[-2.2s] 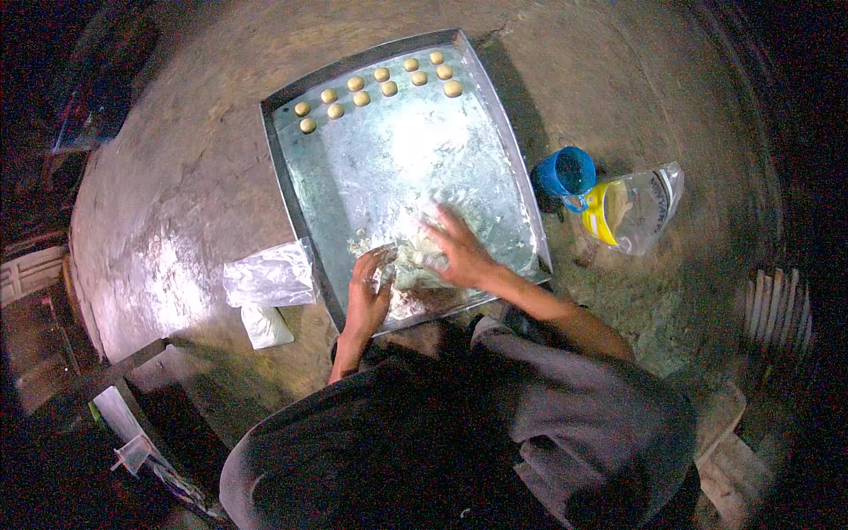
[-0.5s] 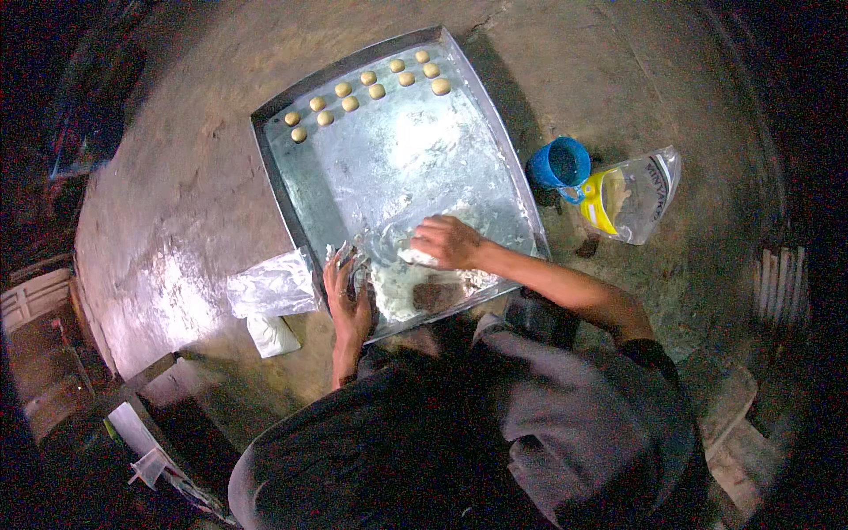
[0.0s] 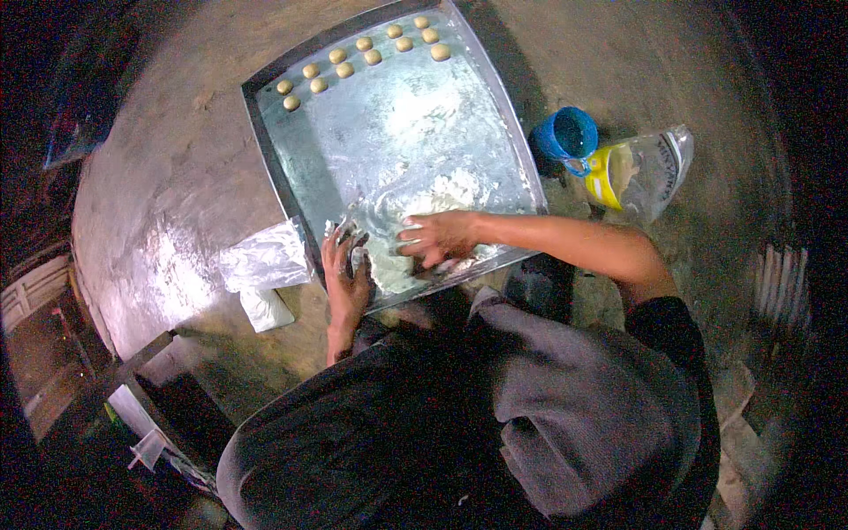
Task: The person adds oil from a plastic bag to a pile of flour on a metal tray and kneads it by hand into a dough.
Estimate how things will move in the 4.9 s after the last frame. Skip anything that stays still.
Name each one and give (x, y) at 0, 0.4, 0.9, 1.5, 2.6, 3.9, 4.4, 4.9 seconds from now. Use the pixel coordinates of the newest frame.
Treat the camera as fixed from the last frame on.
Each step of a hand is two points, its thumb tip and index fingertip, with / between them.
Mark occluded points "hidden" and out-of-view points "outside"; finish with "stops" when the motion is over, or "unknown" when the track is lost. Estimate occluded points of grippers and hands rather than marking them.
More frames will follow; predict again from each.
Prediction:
white flour dough mixture: (404, 246) (408, 244) (410, 224) (391, 253) (403, 222) (388, 229) (383, 235) (409, 211)
left hand: (362, 258)/(357, 237) (364, 265)/(361, 238) (366, 267)/(360, 239) (339, 258)/(332, 240) (356, 271)/(347, 244) (358, 264)/(350, 241) (347, 264)/(339, 244) (353, 261)/(345, 242)
right hand: (444, 269)/(430, 262) (417, 241)/(406, 234) (426, 226)/(417, 180) (390, 251)/(378, 241) (418, 218)/(410, 187) (380, 228)/(370, 207) (366, 227)/(364, 220) (421, 219)/(395, 185)

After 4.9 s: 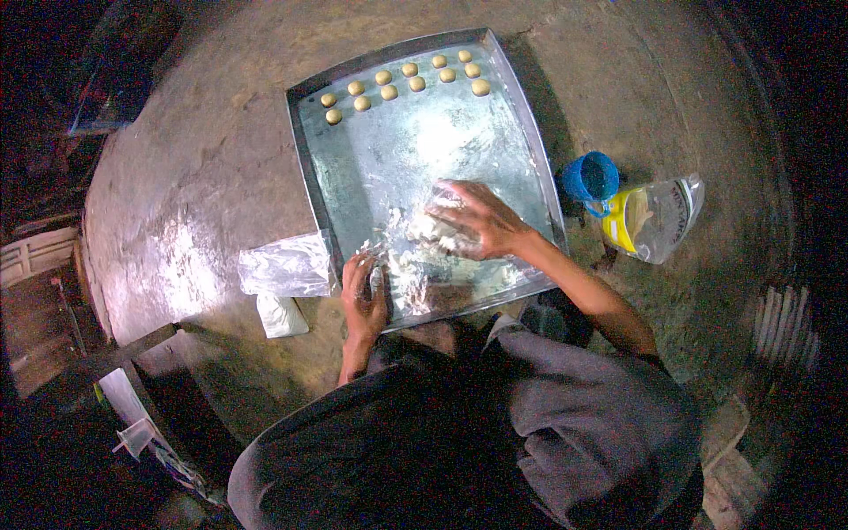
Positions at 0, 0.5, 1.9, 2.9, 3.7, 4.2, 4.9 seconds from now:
white flour dough mixture: (440, 236) (412, 250) (455, 231) (442, 235) (404, 247) (419, 254) (428, 249)
left hand: (379, 278)/(373, 258) (379, 283)/(375, 264) (374, 285)/(372, 262) (365, 290)/(361, 267) (375, 289)/(375, 267) (379, 291)/(377, 269) (371, 292)/(369, 270)
right hand: (450, 245)/(430, 209) (394, 253)/(390, 247) (470, 246)/(466, 207) (469, 239)/(463, 191) (406, 259)/(396, 249) (447, 277)/(429, 251) (460, 248)/(468, 198)

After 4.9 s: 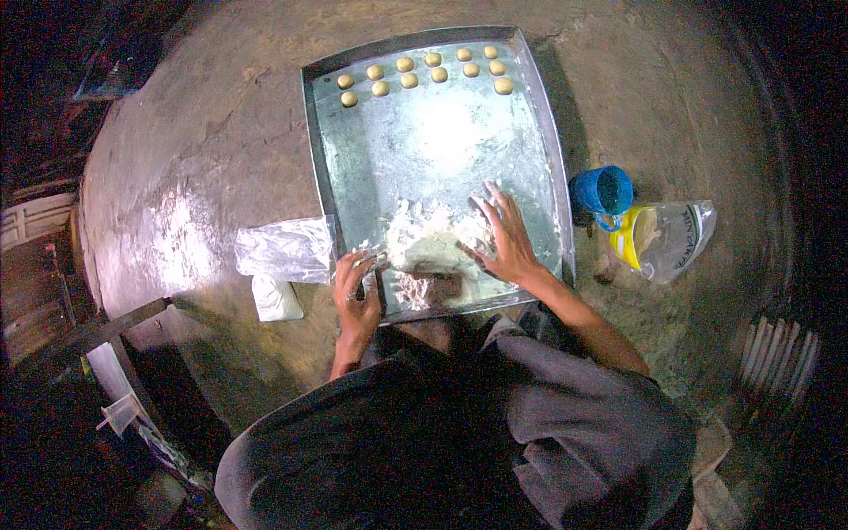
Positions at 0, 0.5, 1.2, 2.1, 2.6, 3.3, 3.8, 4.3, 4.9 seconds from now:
white flour dough mixture: (432, 244) (402, 264) (434, 244) (460, 247) (448, 253) (458, 247) (453, 242) (449, 243) (442, 256)
left hand: (370, 283)/(370, 261) (365, 279)/(363, 263) (369, 281)/(368, 260) (416, 271)/(406, 233) (412, 277)/(415, 240) (427, 272)/(433, 241) (445, 289)/(464, 265) (442, 291)/(449, 280) (406, 278)/(413, 258)
right hand: (464, 246)/(477, 195) (399, 286)/(377, 267) (436, 253)/(429, 219) (507, 247)/(513, 228) (486, 262)/(473, 242) (474, 268)/(475, 240) (468, 274)/(479, 244) (605, 248)/(610, 232) (615, 204)/(603, 210)

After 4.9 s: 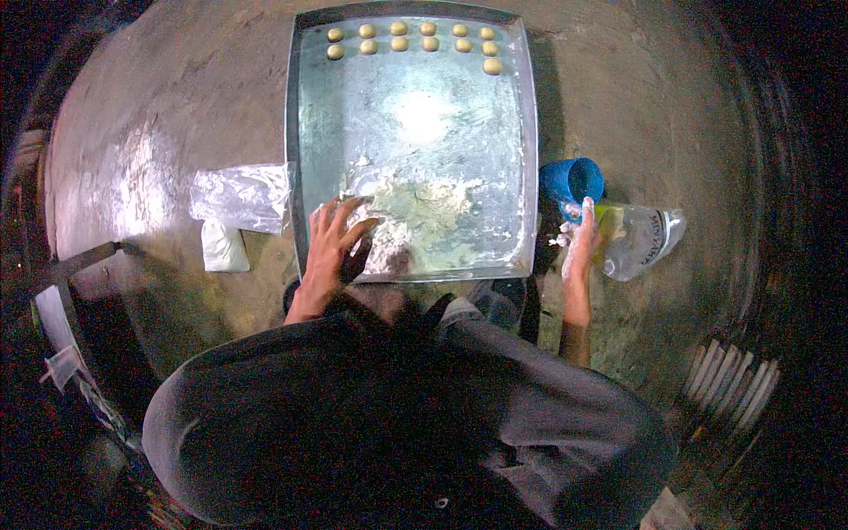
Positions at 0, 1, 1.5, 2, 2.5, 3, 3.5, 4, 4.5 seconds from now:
white flour dough mixture: (404, 220) (396, 227) (396, 227) (396, 227) (396, 227) (396, 227) (396, 227) (400, 221) (386, 215)
blue plastic mug: (572, 182) (444, 232) (451, 228) (447, 232) (546, 182) (599, 164) stops
left hand: (363, 240)/(374, 219) (366, 247)/(377, 228) (360, 247)/(374, 227) (356, 250)/(368, 229) (354, 247)/(363, 221) (352, 242)/(355, 195) (345, 241)/(346, 198) (383, 237)/(380, 202) (345, 244)/(351, 224)
right hand: (586, 202)/(572, 206) (460, 252)/(478, 244) (463, 252)/(482, 243) (461, 253)/(479, 244) (582, 197)/(569, 203) (616, 179)/(598, 190) (600, 176)/(612, 177) (459, 187)/(441, 168) (401, 205)/(405, 183)

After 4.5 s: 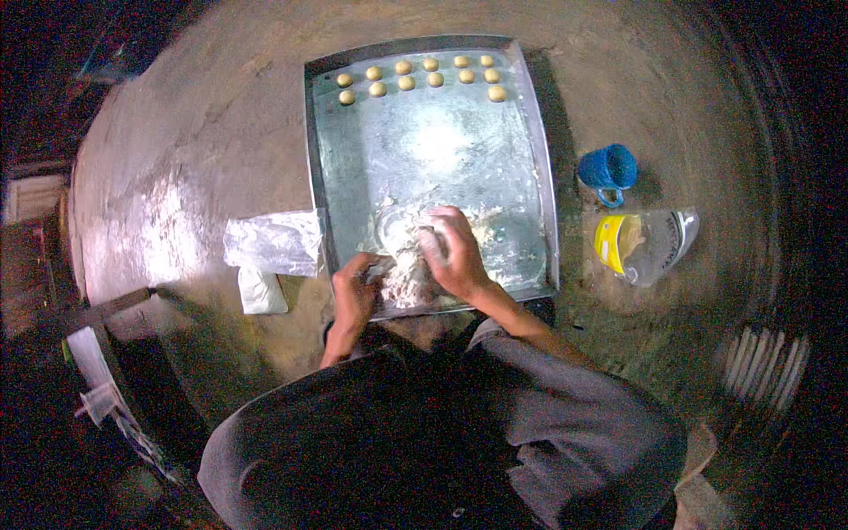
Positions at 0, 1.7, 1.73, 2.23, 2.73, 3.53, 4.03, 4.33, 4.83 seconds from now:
white flour dough mixture: (412, 252) (412, 266) (414, 264) (453, 226) (406, 264) (435, 261) (458, 237) (423, 282) (461, 268)
left hand: (377, 281)/(380, 262) (358, 269)/(362, 247) (357, 269)/(362, 248) (361, 265)/(364, 245) (355, 266)/(357, 248) (354, 265)/(354, 246) (356, 265)/(359, 247) stops
right hand: (425, 240)/(426, 219) (404, 303)/(385, 291) (403, 298)/(386, 286) (451, 209)/(448, 184) (405, 280)/(384, 264) (423, 272)/(424, 256) (462, 207)/(461, 178) (422, 291)/(409, 269) (487, 291)/(468, 260)

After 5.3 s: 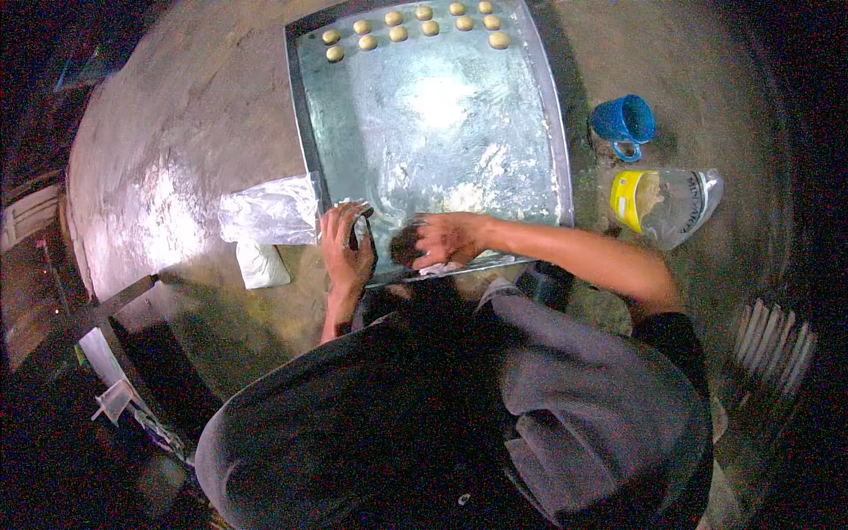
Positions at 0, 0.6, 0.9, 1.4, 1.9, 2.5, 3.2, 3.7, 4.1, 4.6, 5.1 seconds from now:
white flour dough mixture: (435, 252) (425, 203) (459, 212) (456, 201) (430, 205) (423, 199) (445, 191) (415, 215) (451, 186) (444, 190) (463, 166)
left hand: (361, 229)/(361, 207) (364, 223)/(363, 209) (370, 226)/(368, 208) (378, 235)/(382, 207) (378, 221)/(379, 203) (384, 231)/(386, 201) (384, 224)/(380, 197) (381, 225)/(381, 203) stops
right hand: (441, 268)/(423, 265) (418, 219)/(419, 190) (453, 207)/(452, 178) (457, 208)/(461, 183) (423, 202)/(424, 181) (421, 198)/(418, 178) (433, 237)/(425, 214) (429, 249)/(417, 222) (445, 191)/(444, 172) (442, 214)/(433, 187) (446, 173)/(456, 144)

